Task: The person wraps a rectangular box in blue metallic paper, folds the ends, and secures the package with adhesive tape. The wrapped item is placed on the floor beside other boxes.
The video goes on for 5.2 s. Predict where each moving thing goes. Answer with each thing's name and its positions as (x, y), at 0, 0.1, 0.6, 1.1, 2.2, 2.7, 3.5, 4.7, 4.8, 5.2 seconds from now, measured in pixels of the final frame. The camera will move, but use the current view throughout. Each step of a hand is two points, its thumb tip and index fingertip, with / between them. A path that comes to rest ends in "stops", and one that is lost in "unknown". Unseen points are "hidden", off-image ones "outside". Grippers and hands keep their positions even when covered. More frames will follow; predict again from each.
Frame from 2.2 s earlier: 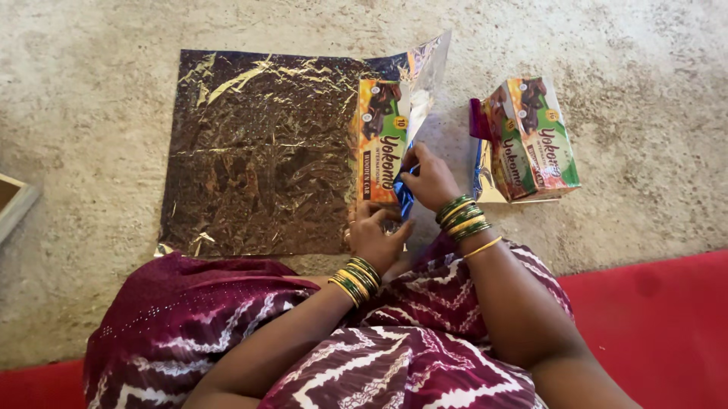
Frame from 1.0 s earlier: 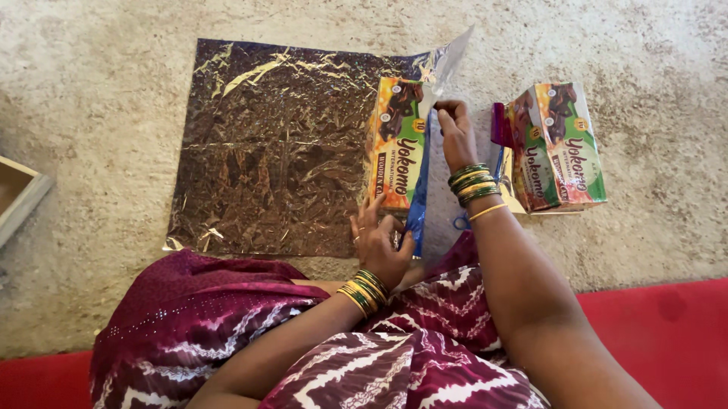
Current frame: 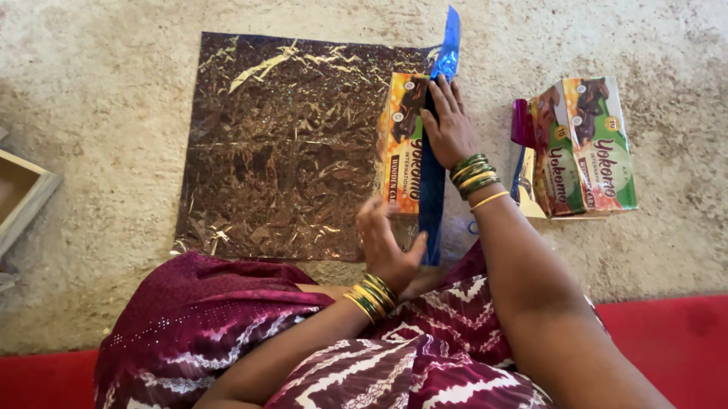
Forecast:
Yokomo toy car box: (405, 143) (401, 142) (388, 140) (389, 149) (402, 169) (405, 171) (410, 185) (416, 194) stops
blue metallic wrapping paper: (315, 148) (312, 147) (297, 142) (297, 150) (306, 170) (310, 172) (315, 185) (321, 192) stops
left hand: (419, 236)/(397, 208) (407, 215)/(378, 185) (370, 193)/(365, 167) (377, 201)/(366, 175) (393, 220)/(379, 191) (369, 200)/(382, 192) (382, 215)/(394, 193) (380, 214)/(360, 183) (392, 217)/(372, 180) (446, 276)/(393, 201)
right hand: (425, 112)/(433, 80) (420, 114)/(429, 80) (406, 115)/(415, 79) (410, 127)/(417, 87) (413, 144)/(432, 107) (412, 151)/(437, 113) (386, 171)/(444, 123) (398, 180)/(453, 136) stops

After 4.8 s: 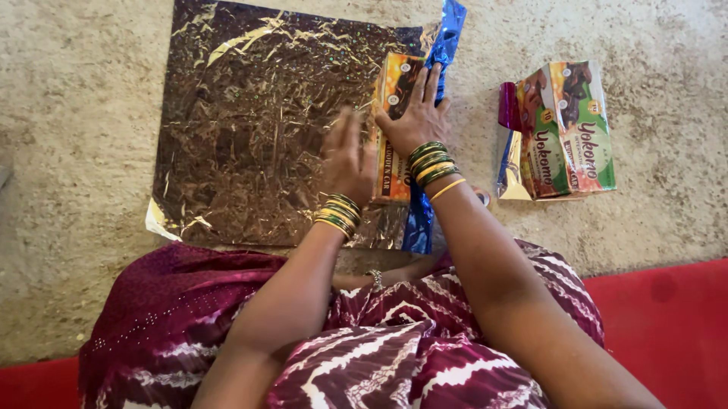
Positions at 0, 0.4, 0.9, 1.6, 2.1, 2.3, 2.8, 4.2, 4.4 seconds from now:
Yokomo toy car box: (395, 128) (397, 129) (401, 134) (406, 140) (410, 134) (412, 130) (411, 141) (397, 129) (396, 130)
blue metallic wrapping paper: (298, 130) (299, 131) (299, 140) (297, 144) (309, 136) stops
left hand: (371, 151)/(350, 113) (426, 205)/(372, 135) (430, 213)/(377, 147) (431, 221)/(379, 154) (436, 210)/(387, 147) (438, 205)/(390, 142) (440, 218)/(391, 153) (425, 205)/(372, 135) (421, 205)/(371, 135)
right hand: (378, 117)/(430, 67) (373, 112)/(426, 63) (436, 43)/(434, 22) (431, 33)/(424, 11) (437, 173)/(442, 137) (430, 145)/(436, 109) (425, 53)/(415, 32) (411, 191)/(421, 160) (412, 192)/(426, 151)

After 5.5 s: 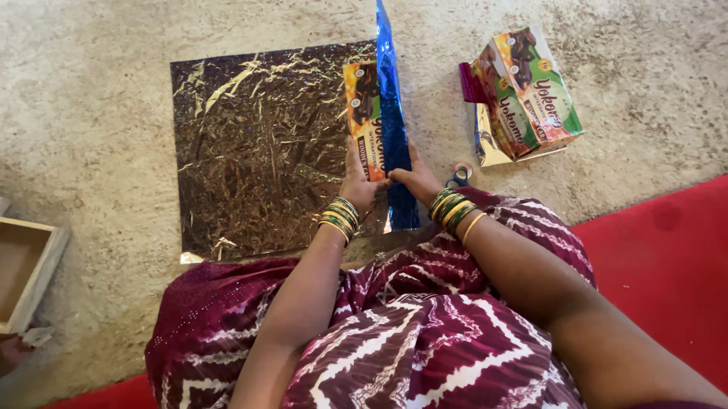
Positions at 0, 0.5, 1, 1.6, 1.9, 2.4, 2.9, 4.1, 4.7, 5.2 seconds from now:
Yokomo toy car box: (365, 122) (370, 121) (365, 119) (360, 117) (355, 115) (348, 114) (346, 113) hidden hidden hidden
left hand: (393, 182)/(346, 131) (402, 180)/(352, 128) (393, 176)/(347, 123) (416, 141)/(380, 110) (409, 149)/(365, 121) (399, 160)/(360, 126) (397, 161)/(358, 126) (353, 164)/(332, 135) (342, 169)/(326, 140) (334, 171)/(325, 145)
right hand: (390, 173)/(402, 131) (396, 173)/(405, 133) (388, 173)/(405, 128) (382, 177)/(382, 142) (377, 184)/(392, 143) (377, 189)/(406, 141) (374, 198)/(405, 146) (387, 195)/(389, 150) (384, 197)/(381, 154) (378, 197)/(376, 156)

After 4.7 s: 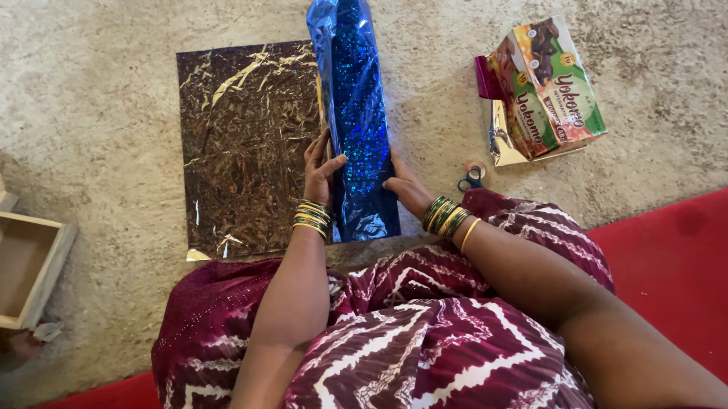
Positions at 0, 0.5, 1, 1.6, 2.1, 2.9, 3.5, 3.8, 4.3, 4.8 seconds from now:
left hand: (344, 157)/(329, 127) (336, 159)/(327, 131) (329, 155)/(328, 132) (327, 152)/(329, 133) (325, 150)/(326, 138) (326, 147)/(328, 139) (328, 141)/(331, 136) (327, 142)/(330, 135) (328, 143)/(331, 136) (320, 145)/(317, 138)
right hand: (387, 186)/(385, 142) (381, 186)/(380, 143) (374, 185)/(378, 143) (373, 184)/(376, 144) (371, 181)/(374, 142) (370, 173)/(372, 131) (377, 170)/(377, 131) (375, 169)/(375, 132) (366, 171)/(375, 124) (352, 187)/(346, 147)

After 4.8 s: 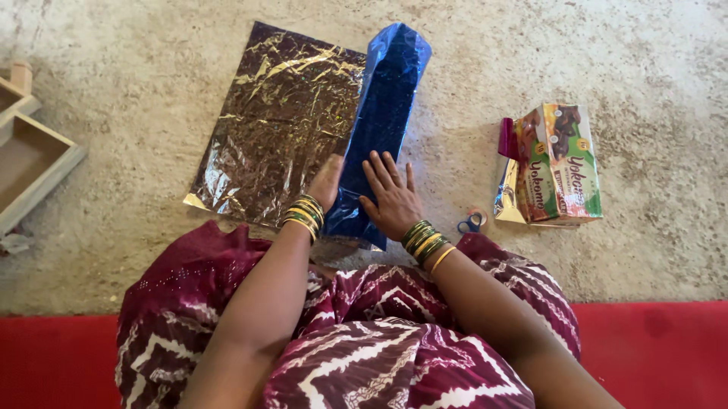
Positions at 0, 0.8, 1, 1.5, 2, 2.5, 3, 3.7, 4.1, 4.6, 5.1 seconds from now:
blue metallic wrapping paper: (321, 133) (320, 135) (320, 133) (327, 143) (327, 141) (337, 144) stops
left hand: (344, 151)/(341, 144) (380, 255)/(356, 245) (374, 249)/(368, 243) (404, 244)/(401, 238) (359, 183)/(352, 168) (383, 185)/(385, 180) (393, 185)/(384, 174) (388, 187)/(385, 174) (388, 192)/(380, 177) (363, 192)/(362, 175) (392, 189)/(375, 168)
right hand: (361, 199)/(367, 160) (360, 200)/(366, 161) (359, 199)/(364, 160) (381, 201)/(375, 163) (392, 198)/(384, 162) (409, 176)/(434, 142) (408, 178)/(434, 140) (399, 184)/(426, 149) (384, 192)/(420, 147) (377, 203)/(407, 152) (390, 208)/(408, 157)

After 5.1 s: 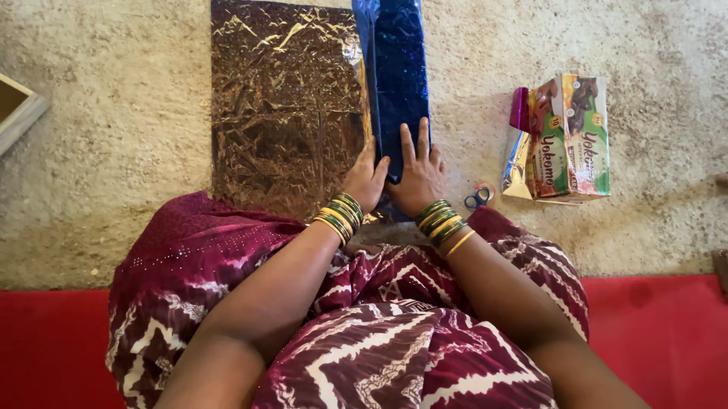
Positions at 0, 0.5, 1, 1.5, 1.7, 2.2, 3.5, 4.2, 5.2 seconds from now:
left hand: (388, 157)/(370, 134) (390, 154)/(371, 136) (387, 152)/(376, 135) (391, 151)/(382, 135) (390, 150)/(381, 134) (390, 150)/(377, 135) (385, 157)/(347, 119) (382, 150)/(371, 130) (368, 143)/(363, 117)
right hand: (385, 177)/(406, 124) (417, 150)/(440, 117) (396, 159)/(427, 125) (393, 184)/(437, 119) (390, 181)/(435, 115) (390, 180)/(436, 116) (409, 138)/(428, 115) (407, 138)/(423, 116) (386, 155)/(418, 115)

